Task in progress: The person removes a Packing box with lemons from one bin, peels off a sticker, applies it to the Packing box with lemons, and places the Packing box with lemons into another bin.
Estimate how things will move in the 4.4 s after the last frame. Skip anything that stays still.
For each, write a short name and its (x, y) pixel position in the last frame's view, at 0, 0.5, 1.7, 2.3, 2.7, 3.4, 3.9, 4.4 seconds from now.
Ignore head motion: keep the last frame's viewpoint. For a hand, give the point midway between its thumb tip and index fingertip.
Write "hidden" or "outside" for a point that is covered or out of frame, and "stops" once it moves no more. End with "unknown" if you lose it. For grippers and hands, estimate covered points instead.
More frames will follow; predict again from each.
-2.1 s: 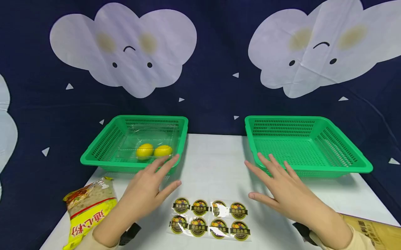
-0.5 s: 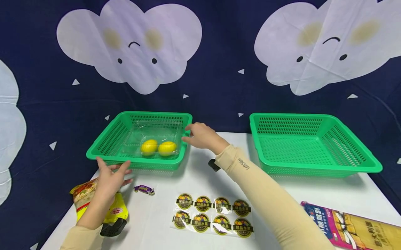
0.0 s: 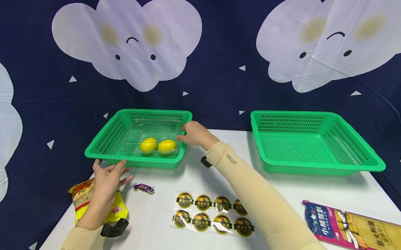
clear plastic box with two lemons: (154, 138) (154, 138) (146, 137) (142, 138) (143, 138) (142, 137) (143, 134) (143, 134)
left hand: (110, 159) (123, 158) stops
right hand: (179, 136) (178, 138) (167, 135) (164, 134) (164, 135) (163, 136) (165, 130) (168, 128)

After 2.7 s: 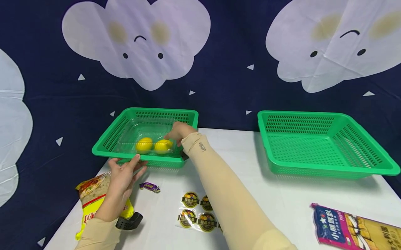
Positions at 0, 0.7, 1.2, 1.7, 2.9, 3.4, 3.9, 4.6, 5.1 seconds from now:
clear plastic box with two lemons: (149, 137) (148, 136) (150, 133) (150, 133) (155, 129) (160, 123) (168, 119) (193, 118) (214, 123)
right hand: (170, 134) (169, 136) (171, 129) (175, 128) (176, 123) (185, 118) (197, 111) (225, 111) (246, 117)

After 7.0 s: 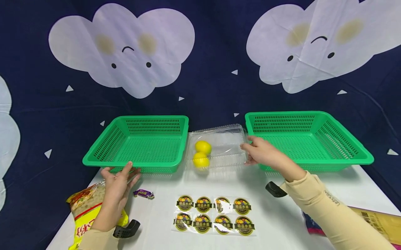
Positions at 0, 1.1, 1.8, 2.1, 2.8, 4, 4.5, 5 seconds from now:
left hand: (122, 164) (122, 165) (166, 177) (183, 176) (193, 172) (176, 194) (178, 194) (182, 203)
right hand: (245, 141) (239, 146) (229, 158) (231, 157) (233, 154) (202, 196) (200, 205) (199, 202)

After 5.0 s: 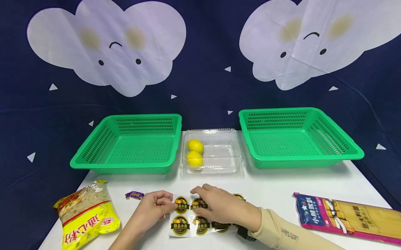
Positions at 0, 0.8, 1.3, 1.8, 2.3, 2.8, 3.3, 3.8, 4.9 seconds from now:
round black and gold sticker: (181, 206) (181, 206) (183, 202) (183, 203) (183, 204) (184, 203) (185, 202) (186, 201) (196, 188)
sheet of round stickers: (207, 220) (211, 212) stops
right hand: (193, 203) (182, 194) (181, 197) (183, 197) (182, 198) (184, 198) (185, 196) (185, 195) (200, 185)

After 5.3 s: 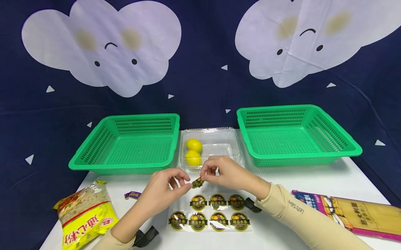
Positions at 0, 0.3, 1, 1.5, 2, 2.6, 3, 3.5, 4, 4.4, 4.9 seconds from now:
round black and gold sticker: (197, 183) (200, 182) (202, 170) (202, 160) (208, 147) (210, 139) (210, 140) (210, 142) stops
left hand: (191, 186) (196, 183) (195, 168) (195, 158) (200, 148) (202, 141) (202, 143) stops
right hand: (203, 180) (205, 179) (208, 169) (211, 166) (218, 149) (220, 142) (220, 142) (220, 144) (222, 144) (221, 145) (215, 145)

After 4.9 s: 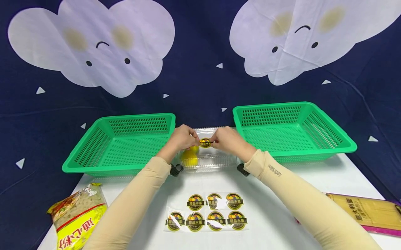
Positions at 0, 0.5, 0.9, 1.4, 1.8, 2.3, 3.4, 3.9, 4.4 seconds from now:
left hand: (199, 144) (199, 146) (198, 146) (198, 146) (187, 153) (186, 166) (182, 179) (184, 168) (185, 163)
right hand: (211, 144) (212, 151) (208, 154) (207, 155) (219, 153) (280, 151) (309, 158) stops

